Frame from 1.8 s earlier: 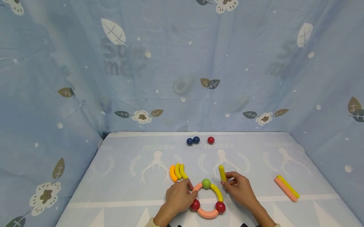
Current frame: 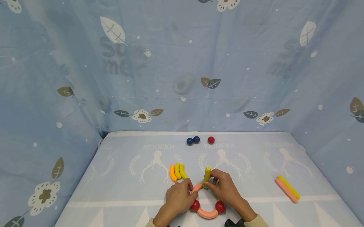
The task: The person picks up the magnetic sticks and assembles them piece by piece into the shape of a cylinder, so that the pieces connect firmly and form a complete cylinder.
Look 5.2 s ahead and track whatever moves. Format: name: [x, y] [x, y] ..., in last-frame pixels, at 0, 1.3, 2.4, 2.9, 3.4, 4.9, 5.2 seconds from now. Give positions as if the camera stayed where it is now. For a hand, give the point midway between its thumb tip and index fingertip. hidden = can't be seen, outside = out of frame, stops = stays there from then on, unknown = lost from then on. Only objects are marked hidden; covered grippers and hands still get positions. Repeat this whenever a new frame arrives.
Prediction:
blue magnetic ball: [189, 141] [189, 141] [190, 141] [200, 145] [208, 154] [210, 165] [210, 165]
left hand: [193, 193] [187, 141] [190, 141] [199, 146] [208, 155] [207, 178] [207, 179]

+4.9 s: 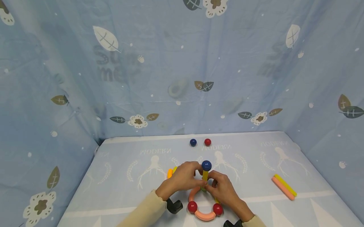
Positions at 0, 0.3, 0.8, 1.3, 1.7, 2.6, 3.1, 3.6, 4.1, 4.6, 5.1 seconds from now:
pink straight magnetic stick: [283, 189] [283, 189] [283, 189] [280, 185] [278, 183] [249, 188] [222, 200] [219, 201] stops
right hand: [202, 183] [202, 183] [217, 183] [263, 182] [277, 192] [247, 190] [218, 202] [215, 206] [221, 171] [207, 144] [206, 147]

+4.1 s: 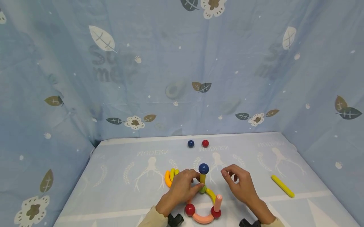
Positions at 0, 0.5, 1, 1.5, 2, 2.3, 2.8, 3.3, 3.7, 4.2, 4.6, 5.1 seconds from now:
red magnetic ball: [205, 143] [205, 143] [206, 146] [211, 155] [216, 164] [221, 175] [220, 187] [219, 192] [222, 196] stops
right hand: [219, 173] [205, 145] [204, 149] [207, 157] [213, 166] [218, 176] [216, 190] [214, 194] [212, 197] [212, 212] stops

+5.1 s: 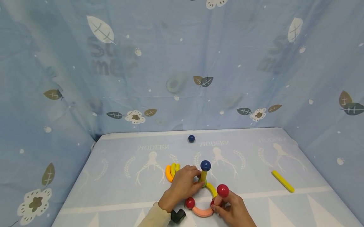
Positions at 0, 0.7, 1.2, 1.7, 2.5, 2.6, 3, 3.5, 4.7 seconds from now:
yellow curved magnetic stick: [177, 168] [177, 168] [177, 168] [177, 168] [189, 162] [193, 154] [212, 147] [223, 160] [220, 177]
left hand: [202, 180] [202, 180] [202, 181] [183, 169] [190, 163] [193, 156] [214, 145] [226, 159] [224, 178]

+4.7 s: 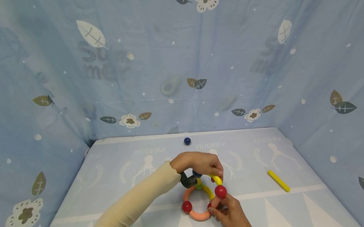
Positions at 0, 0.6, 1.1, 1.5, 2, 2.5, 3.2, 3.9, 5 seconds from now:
yellow straight magnetic stick: [279, 181] [279, 181] [279, 181] [279, 181] [279, 181] [279, 181] [275, 188] [256, 194] [197, 216]
left hand: [220, 179] [208, 160] [198, 184] stops
right hand: [209, 208] [208, 208] [208, 208] [208, 208] [209, 211] [253, 186] [276, 193] [252, 195] [193, 219]

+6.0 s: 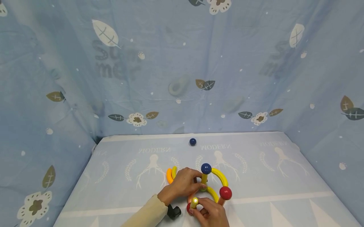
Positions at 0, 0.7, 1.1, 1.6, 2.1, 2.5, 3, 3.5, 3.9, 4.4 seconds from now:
left hand: [204, 185] [204, 185] [205, 185] [205, 185] [205, 185] [204, 186] [204, 185] [204, 186] [201, 179] [192, 143]
right hand: [189, 206] [191, 207] [215, 216] [214, 206] [214, 207] stops

